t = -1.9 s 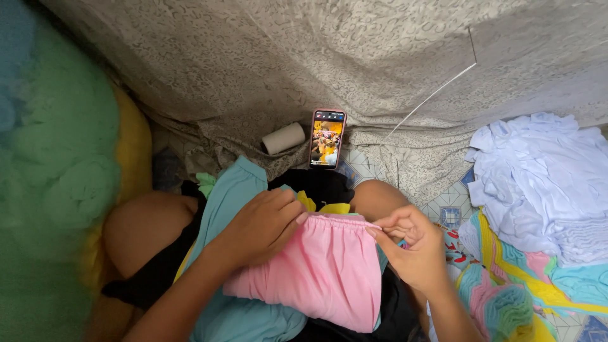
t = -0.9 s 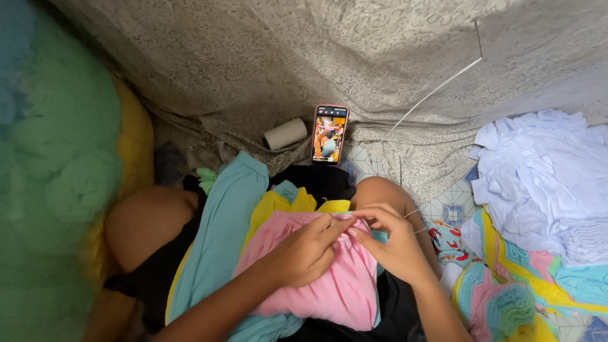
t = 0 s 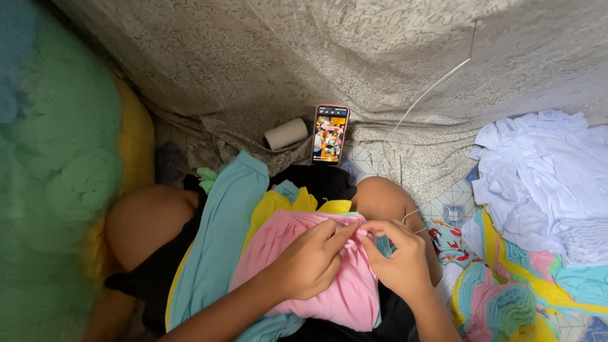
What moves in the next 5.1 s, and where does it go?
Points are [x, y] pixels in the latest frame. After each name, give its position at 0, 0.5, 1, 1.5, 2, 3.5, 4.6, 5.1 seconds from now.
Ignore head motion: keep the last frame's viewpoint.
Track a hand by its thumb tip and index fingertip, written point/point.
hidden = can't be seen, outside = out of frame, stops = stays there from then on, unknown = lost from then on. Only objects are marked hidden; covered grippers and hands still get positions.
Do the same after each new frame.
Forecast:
left hand: [340, 251]/[358, 224] [340, 252]/[359, 226] [340, 249]/[360, 225] [340, 247]/[361, 224] [342, 250]/[361, 227] [335, 248]/[355, 224] [325, 246]/[348, 223] [324, 247]/[349, 220]
right hand: [364, 235]/[362, 231] [357, 244]/[357, 238] [358, 246]/[356, 237] [353, 245]/[351, 240] [352, 247]/[353, 240] [355, 244]/[354, 236] [350, 235]/[342, 235] [353, 219]/[347, 212]

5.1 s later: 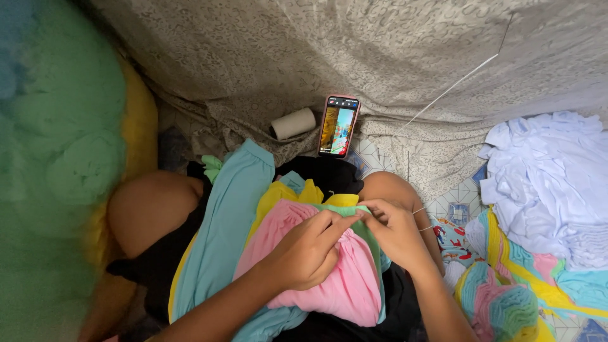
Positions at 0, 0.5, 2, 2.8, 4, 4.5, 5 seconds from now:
right hand: [361, 214]/[355, 207] [363, 220]/[358, 211] [356, 236]/[363, 208] [344, 245]/[359, 217] [357, 228]/[360, 217] [355, 236]/[368, 215] [358, 233]/[366, 220]

